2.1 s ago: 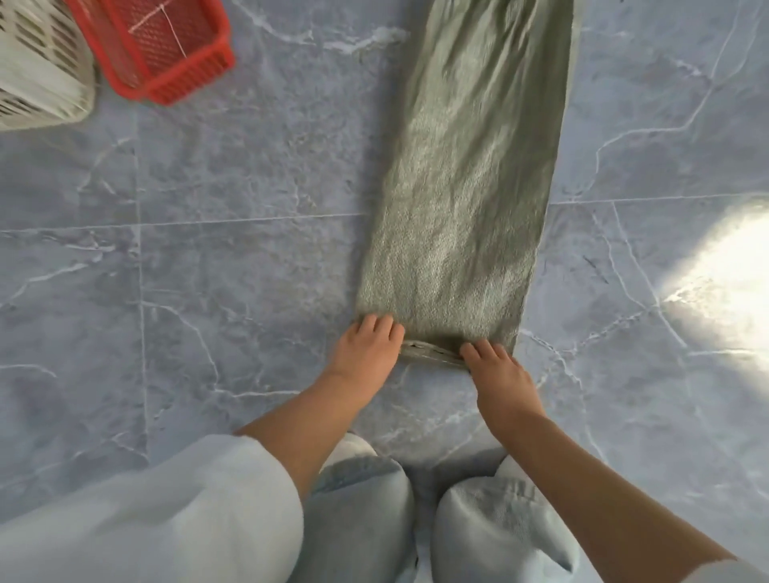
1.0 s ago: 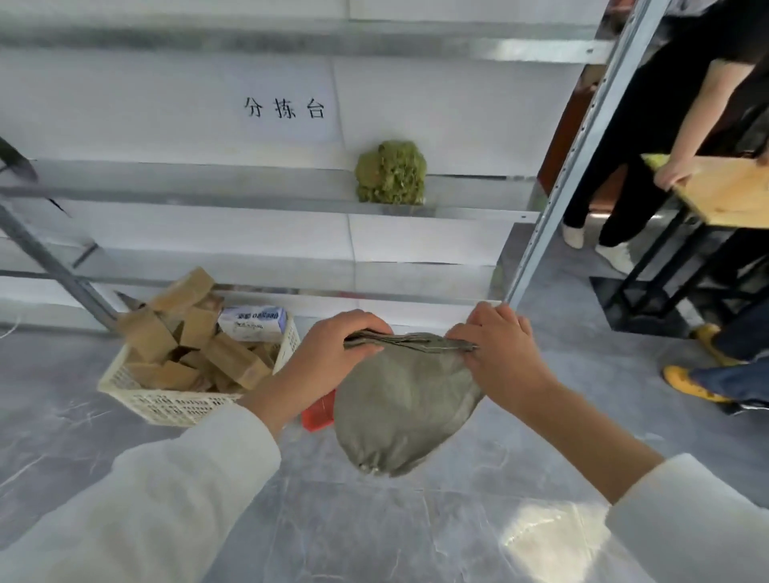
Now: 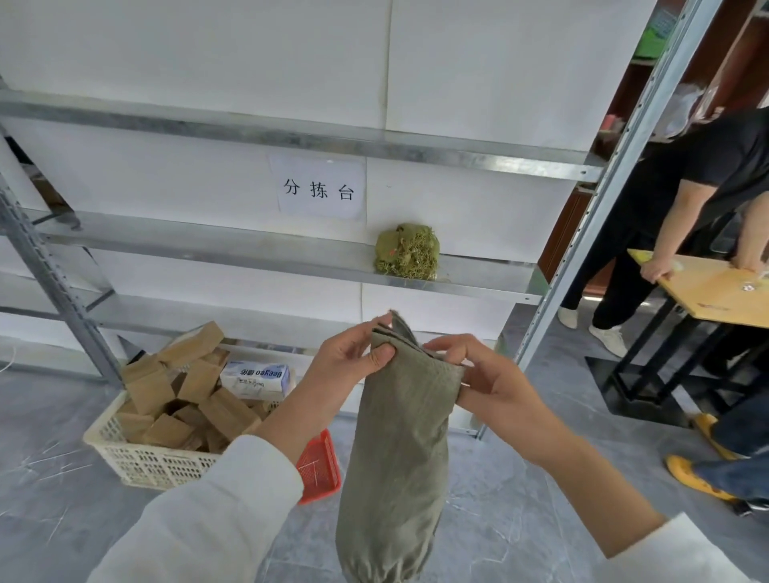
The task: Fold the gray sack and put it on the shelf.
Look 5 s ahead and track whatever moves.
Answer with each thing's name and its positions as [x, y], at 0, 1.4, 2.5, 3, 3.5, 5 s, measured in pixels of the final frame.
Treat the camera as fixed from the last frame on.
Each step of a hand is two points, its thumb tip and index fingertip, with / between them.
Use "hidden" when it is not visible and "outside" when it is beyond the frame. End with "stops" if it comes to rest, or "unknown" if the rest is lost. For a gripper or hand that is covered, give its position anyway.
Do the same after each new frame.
gray woven sack: [396, 451] [391, 477] [394, 510] [396, 486] [393, 511] [394, 529]
left hand: [396, 351]/[398, 333] [397, 405]/[394, 361] [401, 426]/[401, 395] [402, 423]/[392, 412] [361, 382]/[374, 393] [364, 394]/[366, 425]
right hand: [439, 388]/[442, 383] [414, 395]/[414, 361] [412, 432]/[411, 392] [415, 419]/[420, 419] [409, 434]/[410, 392] [413, 440]/[424, 408]

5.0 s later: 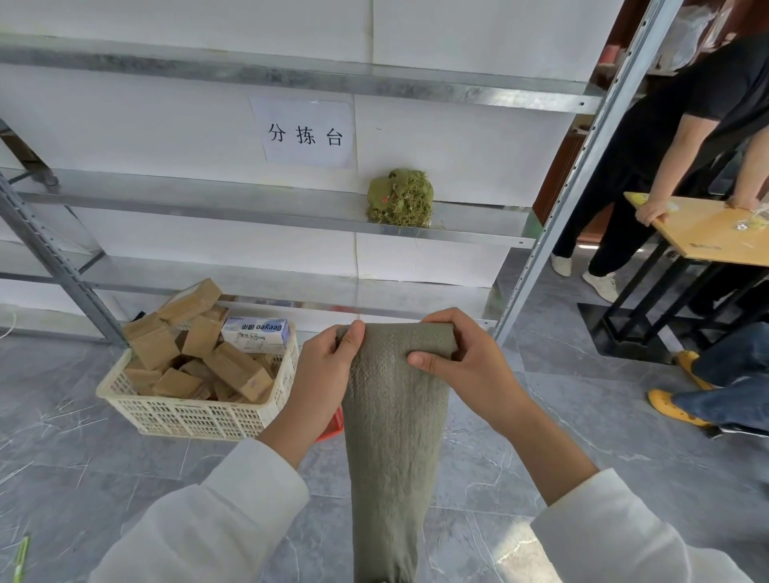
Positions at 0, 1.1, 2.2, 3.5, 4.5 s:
gray woven sack: [393, 435] [420, 401] [409, 410] [409, 407] [408, 415]
left hand: [360, 321]/[363, 350] [395, 305]/[398, 308] [400, 318]/[402, 303] [402, 313]/[398, 319] [418, 330]/[406, 312]
right hand: [408, 358]/[418, 330] [436, 318]/[444, 279] [423, 333]/[439, 282] [424, 334]/[441, 300] [432, 333]/[444, 302]

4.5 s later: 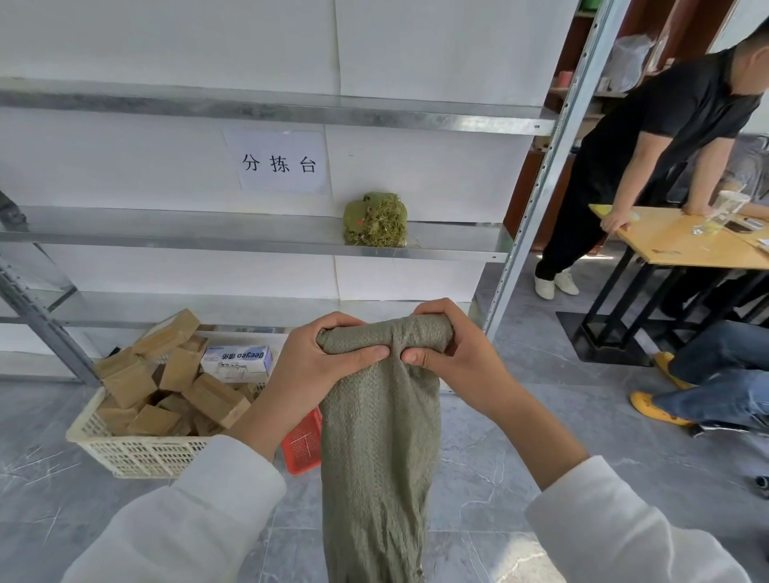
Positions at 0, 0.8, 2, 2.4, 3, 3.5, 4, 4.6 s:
gray woven sack: [381, 435] [381, 443] [366, 442] [367, 437] [376, 451] [372, 453] [382, 446] [356, 438]
left hand: [386, 350]/[374, 333] [393, 367]/[371, 332] [372, 371]/[349, 325] [369, 364]/[348, 337] [372, 367]/[352, 340] [369, 379]/[346, 340] [357, 375]/[341, 349] [355, 369]/[340, 335]
right hand: [401, 352]/[412, 321] [414, 329]/[406, 345] [404, 329]/[418, 362] [402, 354]/[395, 346] [390, 374]/[399, 338] [392, 348]/[391, 347] [376, 381]/[391, 332] [384, 356]/[391, 341]

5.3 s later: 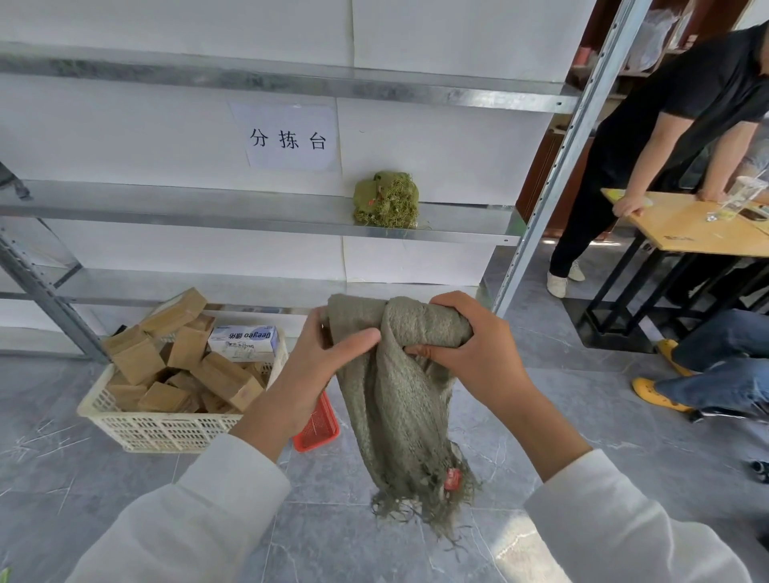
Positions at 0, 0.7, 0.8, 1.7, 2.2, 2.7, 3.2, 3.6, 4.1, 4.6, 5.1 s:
gray woven sack: [400, 391] [400, 376] [408, 376] [413, 376] [405, 375] [411, 361] [417, 318] [459, 260] [469, 216] [450, 202] [446, 209]
left hand: [387, 342]/[362, 312] [398, 348]/[357, 319] [397, 350]/[353, 332] [389, 351]/[374, 333] [387, 342]/[383, 357] [393, 358]/[375, 346] [405, 296]/[381, 320] [453, 235]/[435, 260] [467, 198]/[453, 199] [448, 197]/[442, 184] [441, 206]/[438, 194]
right hand: [407, 349]/[426, 307] [406, 376]/[429, 314] [402, 373]/[432, 311] [407, 363]/[421, 315] [408, 374]/[418, 326] [407, 335]/[421, 322] [440, 317]/[432, 282] [482, 254]/[474, 227] [490, 216]/[484, 190] [458, 202]/[467, 185] [466, 207]/[458, 195]

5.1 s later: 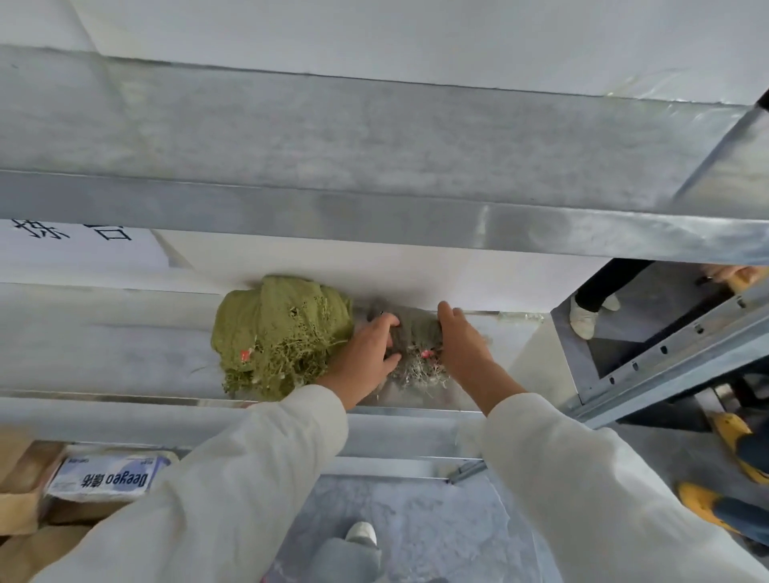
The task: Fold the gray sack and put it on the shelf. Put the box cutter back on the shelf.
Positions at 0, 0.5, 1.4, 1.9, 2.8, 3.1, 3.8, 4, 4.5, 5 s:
gray woven sack: [415, 341] [409, 341] [407, 360] stops
left hand: [400, 357]/[396, 325] [389, 386]/[388, 349] outside unknown
right hand: [453, 350]/[439, 320] [439, 398]/[442, 340] outside unknown

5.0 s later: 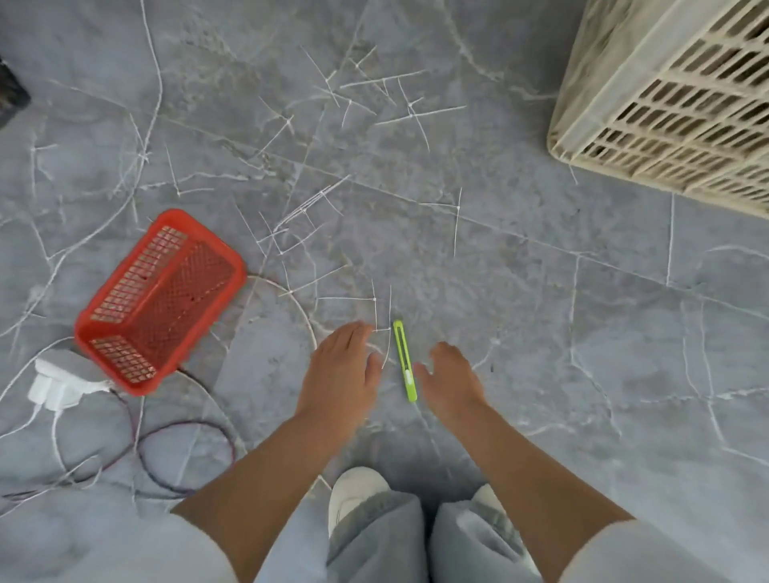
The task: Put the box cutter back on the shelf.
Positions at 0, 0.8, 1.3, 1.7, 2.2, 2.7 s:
green box cutter: [405, 361] [660, 301] hidden hidden hidden hidden
left hand: [372, 356]/[369, 333] [524, 235]/[504, 138] unknown
right hand: [416, 362]/[431, 356] [693, 383]/[726, 377] unknown

